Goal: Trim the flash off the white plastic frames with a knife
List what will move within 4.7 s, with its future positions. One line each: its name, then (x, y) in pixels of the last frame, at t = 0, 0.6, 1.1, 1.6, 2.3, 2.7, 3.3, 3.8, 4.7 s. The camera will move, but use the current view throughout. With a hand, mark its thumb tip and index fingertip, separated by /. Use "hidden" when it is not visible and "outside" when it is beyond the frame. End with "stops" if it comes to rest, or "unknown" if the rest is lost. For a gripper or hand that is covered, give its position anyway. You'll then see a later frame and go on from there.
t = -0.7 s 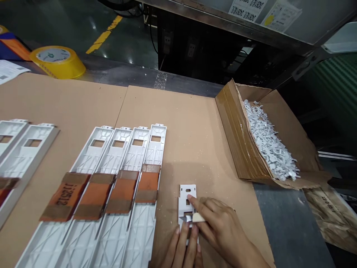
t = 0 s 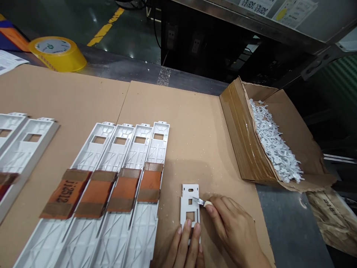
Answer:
utility knife: (220, 210) (221, 212) (221, 212) (223, 212) (221, 210) (222, 210) (224, 206) (218, 206) (212, 227)
white ladder-like slotted plastic frame: (190, 237) (190, 238) (190, 238) (190, 238) (190, 239) (190, 239) (189, 241) (191, 241) (194, 252)
left hand: (198, 247)/(200, 241) (197, 248)/(200, 242) (197, 248)/(200, 244) (197, 248)/(201, 244) (196, 249)/(201, 245) (196, 248)/(201, 243) (197, 252)/(201, 245) (196, 254)/(201, 245) outside/(203, 258)
right hand: (211, 205)/(210, 212) (209, 205)/(210, 210) (207, 205)/(210, 211) (207, 204)/(211, 211) (209, 202)/(212, 212) (206, 204)/(211, 209) (206, 201)/(213, 205) (209, 203)/(208, 204) (197, 220)/(195, 223)

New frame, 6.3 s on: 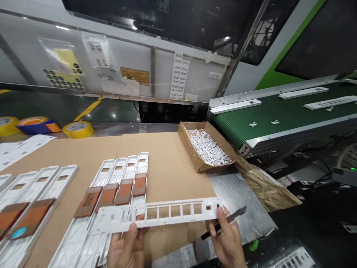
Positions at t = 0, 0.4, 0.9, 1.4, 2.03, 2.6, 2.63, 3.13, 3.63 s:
utility knife: (224, 223) (209, 185) (190, 188) (192, 197) (193, 198) (196, 194) (197, 194) (189, 182) (166, 179)
white ladder-like slotted plastic frame: (159, 214) (192, 220) (176, 226) (177, 226) (177, 227) (178, 229) (178, 229) (177, 227) (177, 226)
right hand: (219, 205)/(212, 210) (199, 175)/(199, 183) (182, 187)/(182, 184) (183, 195)/(189, 201) (183, 195)/(189, 202) (185, 197)/(191, 198) (186, 197)/(191, 198) (182, 190)/(185, 188) (168, 188)/(172, 190)

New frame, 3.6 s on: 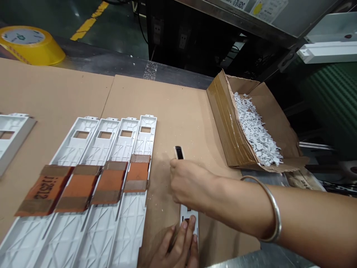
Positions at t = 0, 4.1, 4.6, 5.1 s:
utility knife: (181, 173) (248, 227) (248, 227) outside
white plastic panel with one square window: (332, 53) (143, 161) (132, 163) (119, 163)

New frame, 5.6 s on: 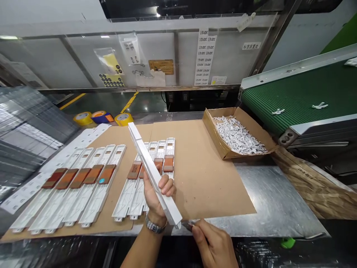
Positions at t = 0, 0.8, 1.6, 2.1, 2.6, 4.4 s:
utility knife: (200, 233) (199, 234) (195, 252) (216, 229) (212, 227) hidden
left hand: (147, 172)/(158, 167) (148, 174)/(158, 172) (152, 171)/(164, 165) (175, 185)/(160, 169) (173, 186)/(157, 173) unknown
right hand: (194, 227)/(200, 244) (192, 230)/(197, 247) (191, 245)/(192, 259) (215, 230)/(211, 213) (209, 227)/(206, 214) unknown

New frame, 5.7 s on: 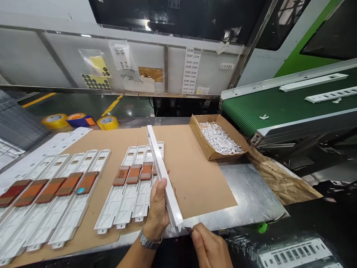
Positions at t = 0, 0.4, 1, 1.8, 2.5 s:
utility knife: (198, 236) (196, 234) (196, 232) (205, 221) (198, 221)
white plastic panel with one square window: (164, 177) (165, 176) (167, 175) (156, 169) (142, 171)
right hand: (194, 232)/(192, 246) (192, 228)/(192, 245) (191, 226)/(195, 247) (204, 221)/(197, 207) (196, 223)/(193, 210)

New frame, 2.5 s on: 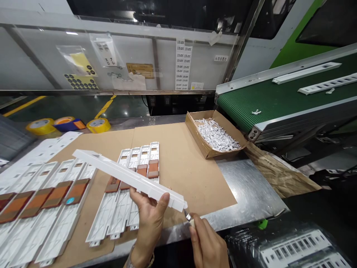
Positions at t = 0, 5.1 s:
utility knife: (195, 227) (181, 156)
right hand: (193, 229)/(189, 215) (183, 166)/(185, 166)

